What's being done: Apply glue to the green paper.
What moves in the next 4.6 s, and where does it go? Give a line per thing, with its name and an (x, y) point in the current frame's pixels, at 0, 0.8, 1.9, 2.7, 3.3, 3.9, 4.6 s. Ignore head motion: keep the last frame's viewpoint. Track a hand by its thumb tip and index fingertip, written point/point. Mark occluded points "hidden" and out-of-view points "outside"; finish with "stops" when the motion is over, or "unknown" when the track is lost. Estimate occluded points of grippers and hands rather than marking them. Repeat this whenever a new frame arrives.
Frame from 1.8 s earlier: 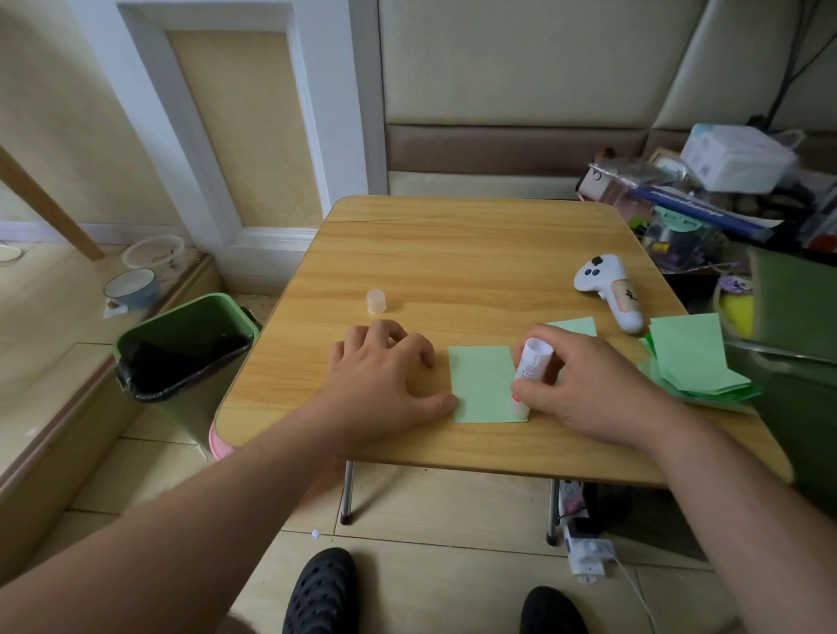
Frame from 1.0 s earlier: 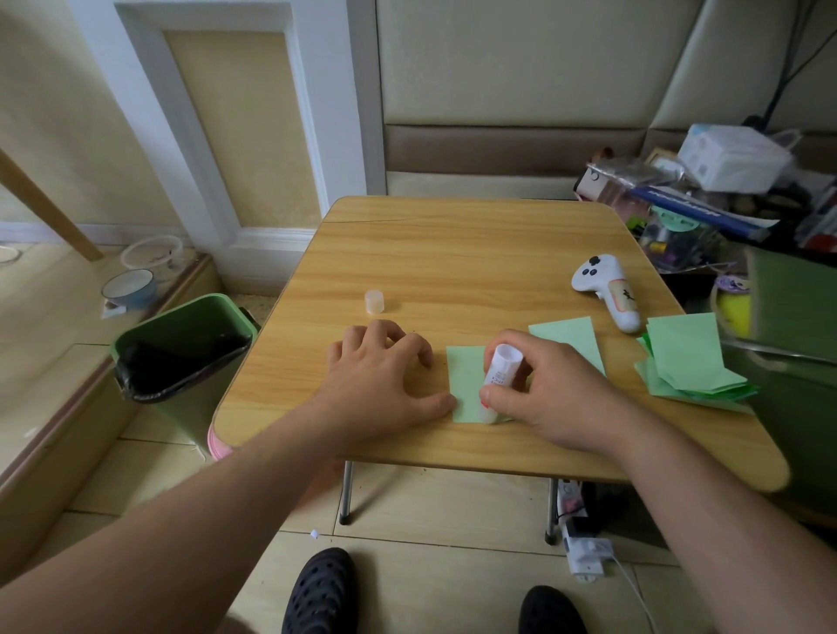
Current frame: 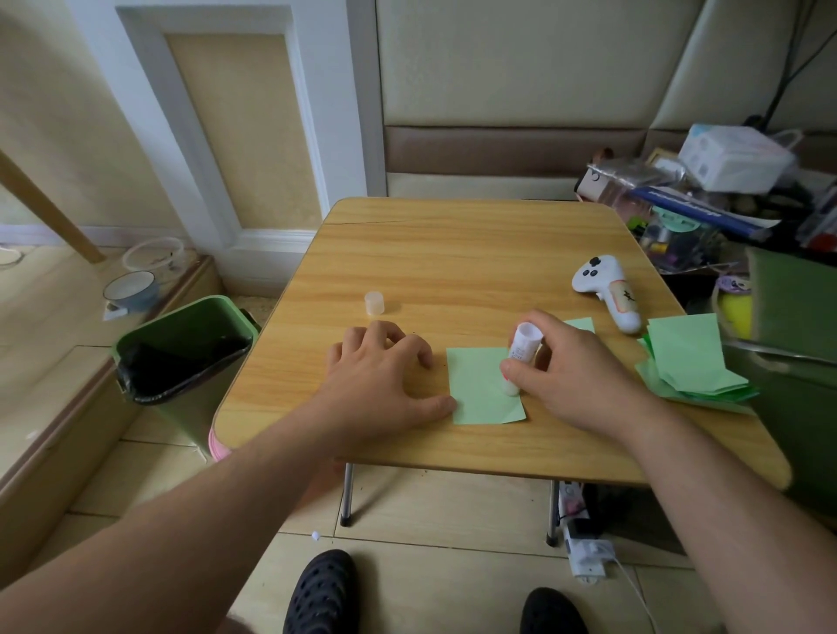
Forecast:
white glue stick: (521, 356) (477, 330) (491, 335) (469, 363) (484, 331) (469, 352) (473, 376)
left hand: (454, 399)/(431, 360) (395, 374)/(414, 367) stops
right hand: (504, 360)/(520, 354) (457, 330)/(483, 333) (468, 338)/(499, 342) (449, 365)/(471, 361) (461, 333)/(484, 335) (450, 354)/(470, 350) (455, 379)/(469, 370)

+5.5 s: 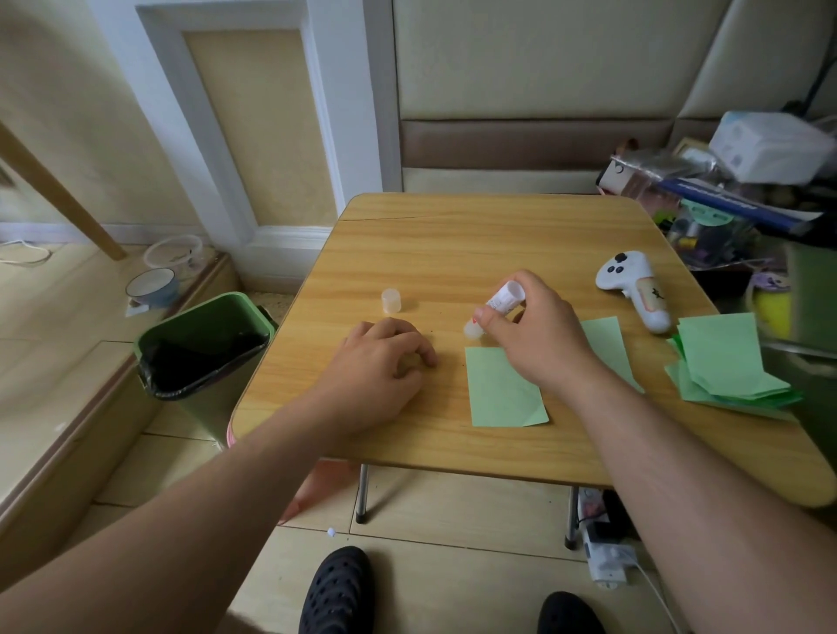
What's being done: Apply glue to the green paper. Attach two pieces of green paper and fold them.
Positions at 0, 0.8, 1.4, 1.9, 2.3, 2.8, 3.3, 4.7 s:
white glue stick: (494, 309) (511, 305) (461, 303) (370, 300) (344, 301) stops
long green paper sheet: (607, 348) (607, 348) (607, 348) (607, 348) (607, 348) (598, 360) (577, 349) (523, 379)
left hand: (415, 371)/(434, 365) (439, 363)/(433, 360) (466, 299)/(477, 297) (384, 288)/(375, 288) (357, 295)/(344, 293) (390, 290)/(361, 272) (493, 355)/(510, 339) (485, 396)/(491, 358)
right hand: (478, 304)/(504, 308) (492, 304)/(510, 300) (475, 297)/(462, 300) (527, 324)/(518, 316) (568, 319)/(560, 311) (571, 364)/(581, 340) (551, 317)/(561, 310) (526, 404)/(517, 366)

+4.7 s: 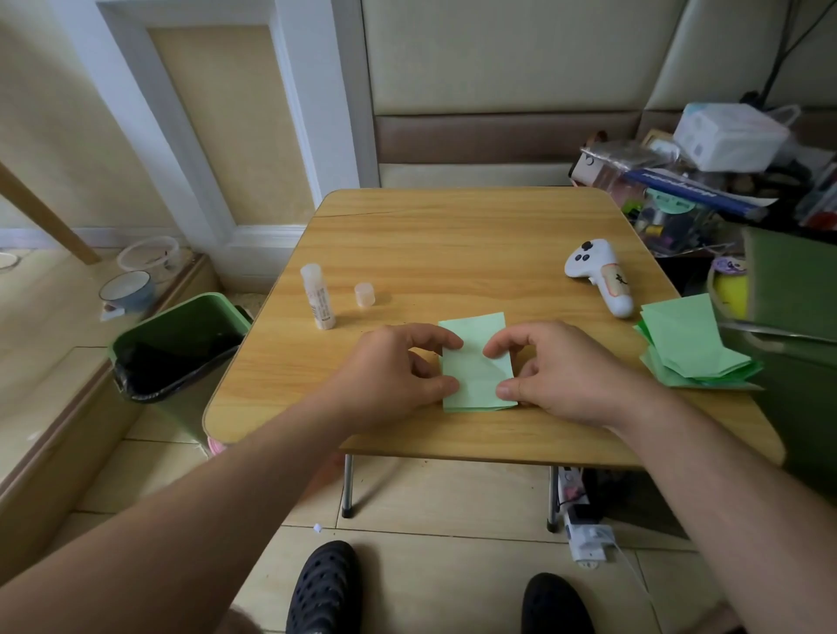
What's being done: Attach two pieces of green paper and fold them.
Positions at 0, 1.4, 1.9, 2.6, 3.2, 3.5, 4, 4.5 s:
left hand: (454, 383)/(460, 346) (456, 395)/(464, 350) (455, 396)/(465, 349) (469, 405)/(472, 351) (471, 405)/(469, 357) (470, 404)/(469, 359) (472, 396)/(469, 356) (468, 398)/(461, 361)
right hand: (494, 389)/(485, 353) (495, 397)/(477, 361) (493, 397)/(475, 359) (494, 398)/(476, 365) (474, 393)/(475, 375) (478, 397)/(480, 375) (483, 398)/(482, 374) (499, 392)/(501, 370)

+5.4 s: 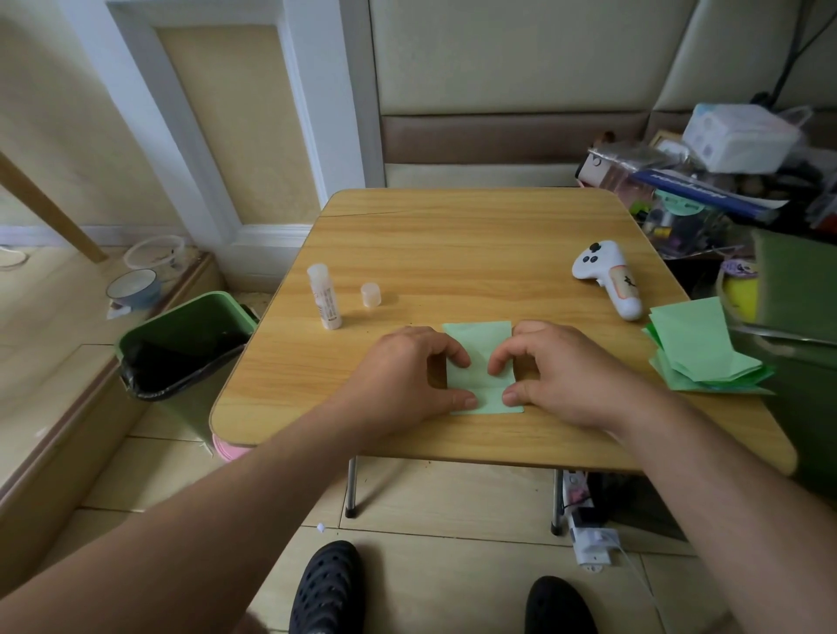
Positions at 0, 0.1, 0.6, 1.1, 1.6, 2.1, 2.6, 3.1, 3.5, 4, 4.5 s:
left hand: (475, 402)/(467, 360) (475, 402)/(467, 360) (472, 400)/(468, 356) (476, 388)/(469, 351) (467, 391)/(462, 356) (468, 391)/(464, 353) (464, 380)/(465, 350) (464, 377)/(463, 348) (472, 386)/(466, 352) (482, 396)/(471, 356) (471, 385)/(469, 348)
right hand: (499, 397)/(489, 372) (498, 399)/(489, 372) (490, 408)/(499, 383) (475, 385)/(485, 379) (489, 402)/(494, 378) (489, 401)/(487, 382) (487, 404)/(485, 384) (485, 403)/(481, 385) (485, 401)/(481, 382) (474, 378)/(483, 368) (487, 378)/(496, 363)

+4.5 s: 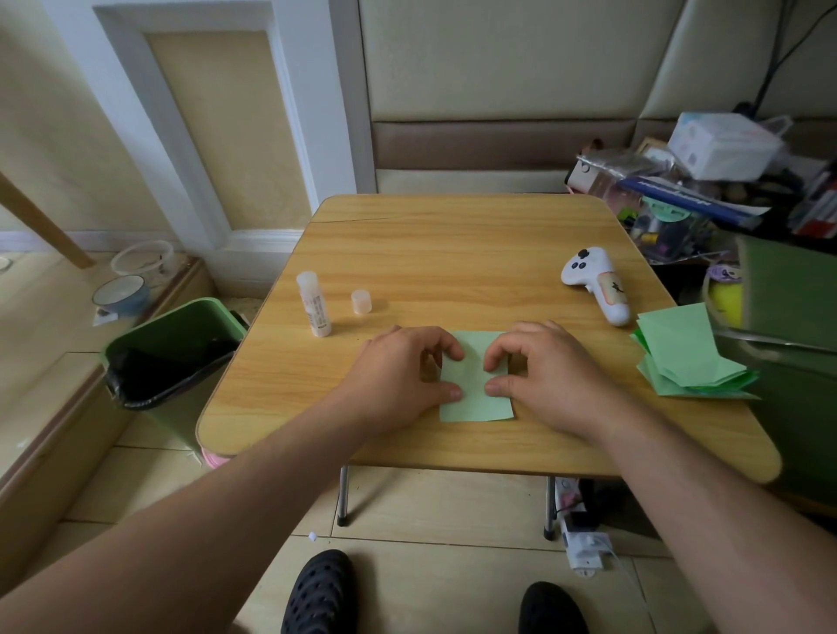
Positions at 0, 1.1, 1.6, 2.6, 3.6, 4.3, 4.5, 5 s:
left hand: (462, 393)/(459, 355) (457, 393)/(458, 350) (461, 392)/(452, 354) (472, 380)/(459, 301) (445, 355)/(450, 339) (444, 346)/(450, 337) (447, 346)/(454, 336) (444, 336)/(449, 330)
right hand: (478, 385)/(486, 370) (488, 411)/(487, 384) (484, 392)/(493, 374) (468, 376)/(462, 318) (489, 355)/(476, 344) (479, 342)/(473, 342) (472, 341)/(467, 340) (468, 334)/(462, 335)

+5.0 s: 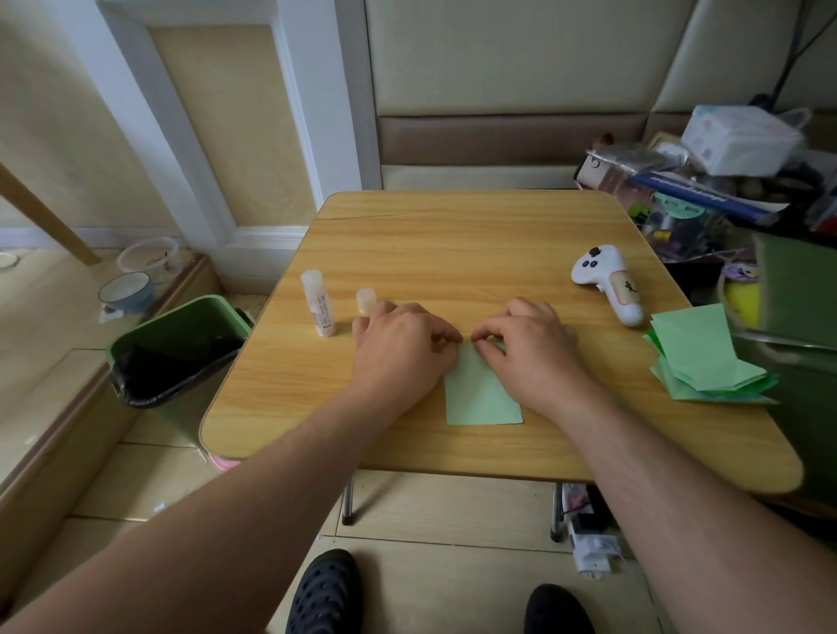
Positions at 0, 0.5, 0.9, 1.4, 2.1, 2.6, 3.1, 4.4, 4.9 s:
long green paper sheet: (480, 387) (480, 388) (481, 384) (482, 384) (488, 383) (497, 377) (483, 385) stops
left hand: (451, 337)/(456, 330) (458, 329)/(463, 323) (439, 333)/(447, 328) (459, 381)/(464, 376) (479, 391)/(476, 385) (511, 400)/(495, 391) (474, 373)/(460, 368) (444, 359)/(456, 347) (424, 344)/(450, 336)
right hand: (476, 334)/(469, 336) (470, 328)/(475, 335) (504, 330)/(507, 338) (505, 388)/(517, 379) (492, 402)/(508, 393) (511, 395)/(518, 386) (511, 424)/(511, 399) (533, 347)/(505, 329) (520, 342)/(503, 343)

